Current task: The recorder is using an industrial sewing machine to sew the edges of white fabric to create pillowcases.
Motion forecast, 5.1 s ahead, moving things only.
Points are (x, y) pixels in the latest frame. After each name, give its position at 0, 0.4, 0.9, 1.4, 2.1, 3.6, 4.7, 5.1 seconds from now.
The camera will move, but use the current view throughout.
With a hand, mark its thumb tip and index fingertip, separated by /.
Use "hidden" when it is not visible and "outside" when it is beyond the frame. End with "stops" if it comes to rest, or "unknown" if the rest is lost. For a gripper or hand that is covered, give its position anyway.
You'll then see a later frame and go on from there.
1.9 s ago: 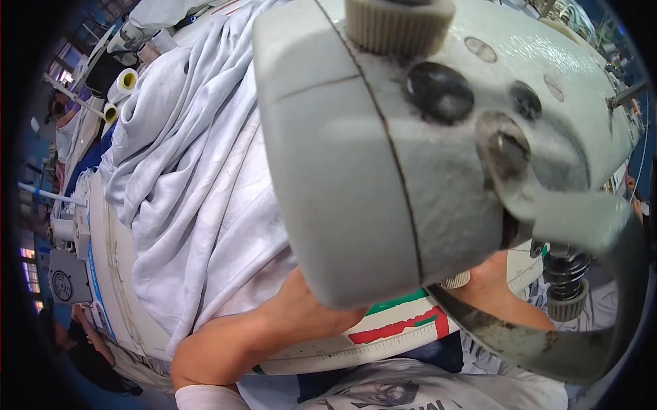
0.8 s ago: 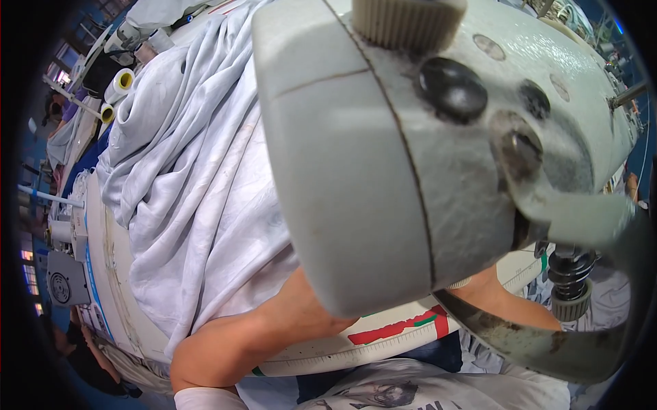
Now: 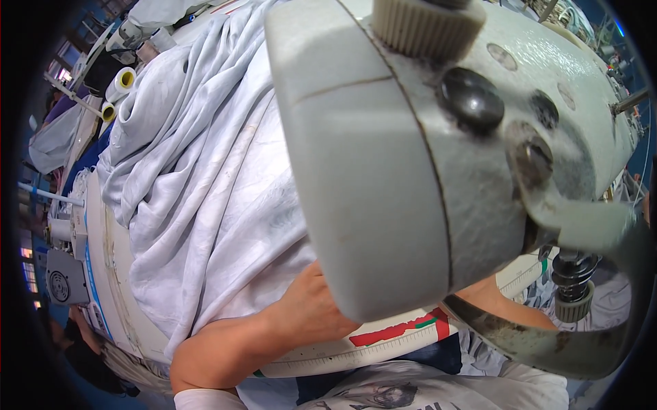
white satin-edged fabric piece: (207, 179) (211, 184) (210, 182) (205, 182) (179, 184) (217, 163) stops
narrow white ribbon: hidden hidden hidden hidden hidden (298, 195) (286, 187) (295, 206)
left hand: (359, 300)/(385, 279) (359, 300)/(384, 280) (367, 298)/(385, 281) (367, 300)/(385, 278) (379, 298)/(389, 269) (362, 284)/(367, 263) (353, 263)/(366, 243) (353, 277)/(368, 255)
right hand: (416, 279)/(420, 234) (417, 279)/(423, 236) (422, 280)/(429, 235) (424, 278)/(427, 235) (446, 262)/(451, 228) (437, 258)/(441, 228) (455, 190)/(457, 172) (456, 195)/(457, 176)

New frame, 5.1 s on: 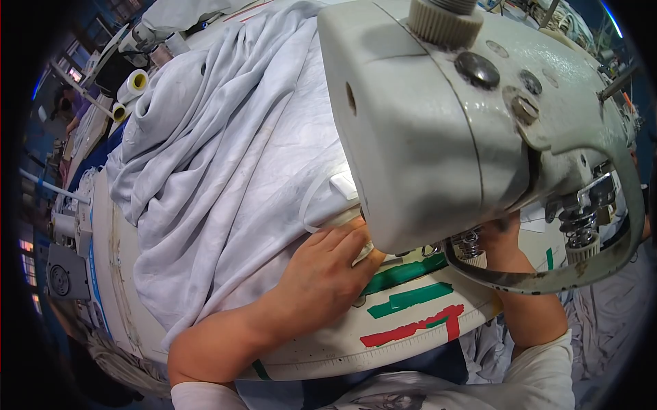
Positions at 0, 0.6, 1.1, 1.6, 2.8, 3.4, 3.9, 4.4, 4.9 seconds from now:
white satin-edged fabric piece: (234, 164) (235, 161) (234, 168) (222, 196) (244, 263) (253, 268) (252, 263) (255, 251) (249, 232)
narrow white ribbon: (306, 203) (302, 246) (299, 254) (395, 283) (395, 283) (395, 283) (396, 258) (369, 300) (350, 292)
left hand: (363, 276)/(378, 254) (349, 264)/(369, 242) (348, 268)/(370, 245) (283, 341)/(267, 307) (352, 346)/(369, 327) (198, 321)/(195, 321) (400, 278)/(397, 250) (381, 306)/(394, 267) (371, 285)/(386, 247)
right hand: (463, 196)/(463, 179) (455, 202)/(456, 184) (449, 212)/(450, 192) (467, 244)/(464, 232) outside outside/(398, 408) outside/(431, 406) (424, 404)/(420, 401) (412, 401)/(406, 396)

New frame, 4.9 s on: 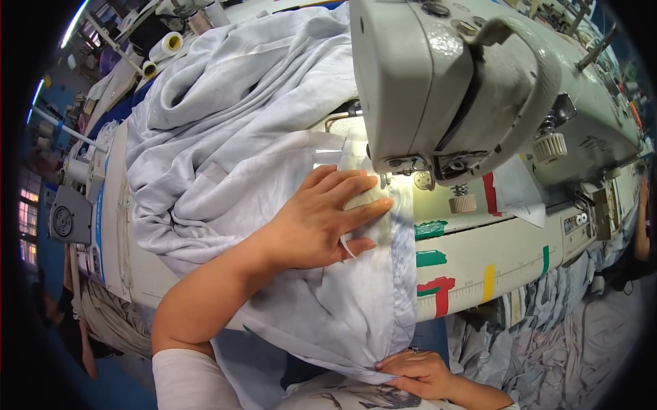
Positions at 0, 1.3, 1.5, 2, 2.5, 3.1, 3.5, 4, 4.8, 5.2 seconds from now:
white satin-edged fabric piece: (262, 179) (257, 171) (250, 155) (236, 108) (255, 165) (245, 162) (243, 142) (219, 118) (207, 113) (213, 113)
left hand: (367, 246)/(387, 209) (366, 127)/(378, 117) (368, 109)/(377, 99) (355, 98)/(355, 87) (324, 342)/(307, 333) (358, 147)/(364, 130) unknown
right hand: (390, 381)/(385, 375) (393, 364)/(386, 356) (393, 350)/(388, 342) (389, 297)/(386, 286) (390, 308)/(382, 298) (405, 317)/(397, 309) (408, 302)/(400, 292) (410, 270)/(406, 258) (412, 255)/(406, 251) (406, 256)/(400, 244)

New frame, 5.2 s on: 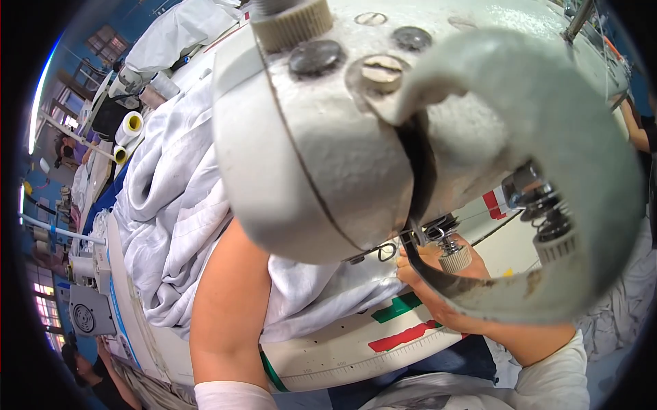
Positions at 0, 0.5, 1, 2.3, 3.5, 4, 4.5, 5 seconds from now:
white satin-edged fabric piece: (180, 205) (218, 224) (213, 209) (209, 210) (190, 222) (197, 219) (214, 217) (222, 212)
right hand: (415, 288)/(405, 280) (425, 160)/(420, 144) (456, 209)/(457, 198) (418, 275)/(409, 248) (414, 245)/(419, 228) (417, 249)/(422, 240) (441, 227)/(440, 212) (436, 205)/(431, 192)

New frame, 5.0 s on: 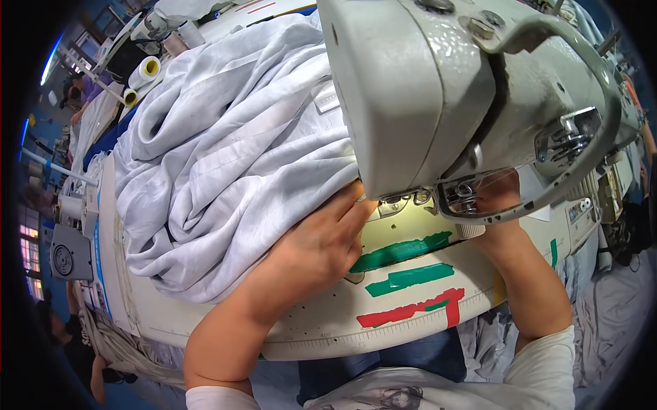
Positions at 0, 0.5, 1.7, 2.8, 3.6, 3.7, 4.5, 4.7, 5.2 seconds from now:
white satin-edged fabric piece: (234, 159) (233, 158) (234, 159) (233, 124) (272, 332) (288, 312) outside stops
left hand: (354, 242)/(367, 206) (354, 233)/(367, 213) (354, 230)/(370, 210) (181, 169)/(165, 163) (279, 338)/(280, 331) (228, 360)/(228, 353) unknown
right hand: (445, 193)/(443, 179) (447, 204)/(445, 187) (451, 191)/(450, 185) (411, 361)/(406, 360) outside (289, 369)/(247, 362) (279, 305)/(209, 294) (294, 310)/(221, 295) (300, 319)/(239, 297)

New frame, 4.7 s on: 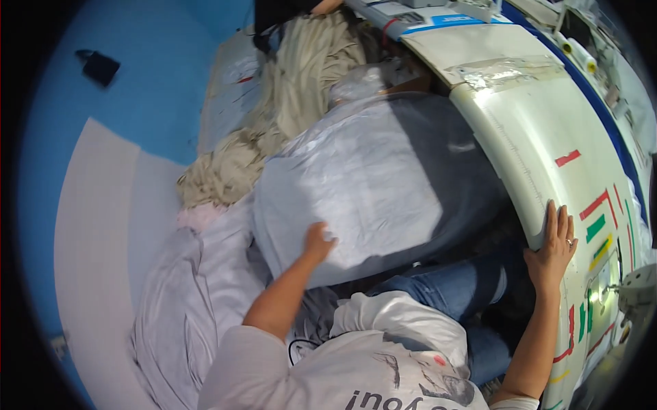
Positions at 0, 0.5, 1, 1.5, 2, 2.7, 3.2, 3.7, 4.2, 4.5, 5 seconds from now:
white satin-edged fabric piece: (370, 190) (378, 174) (370, 177) (371, 175) (388, 166) (489, 302) (595, 363) hidden (495, 347) (517, 356) (508, 358)
left hand: (329, 241)/(321, 225) (389, 192)/(384, 188) (400, 261)/(400, 260) (419, 150)/(408, 132) (439, 199)/(440, 199) (305, 225)/(310, 210) (558, 203)/(564, 188) unknown
right hand: (536, 257)/(554, 203) (536, 264)/(560, 221) (536, 264)/(561, 221) (535, 269)/(559, 225) (511, 266)/(535, 228) (573, 387)/(570, 378) unknown

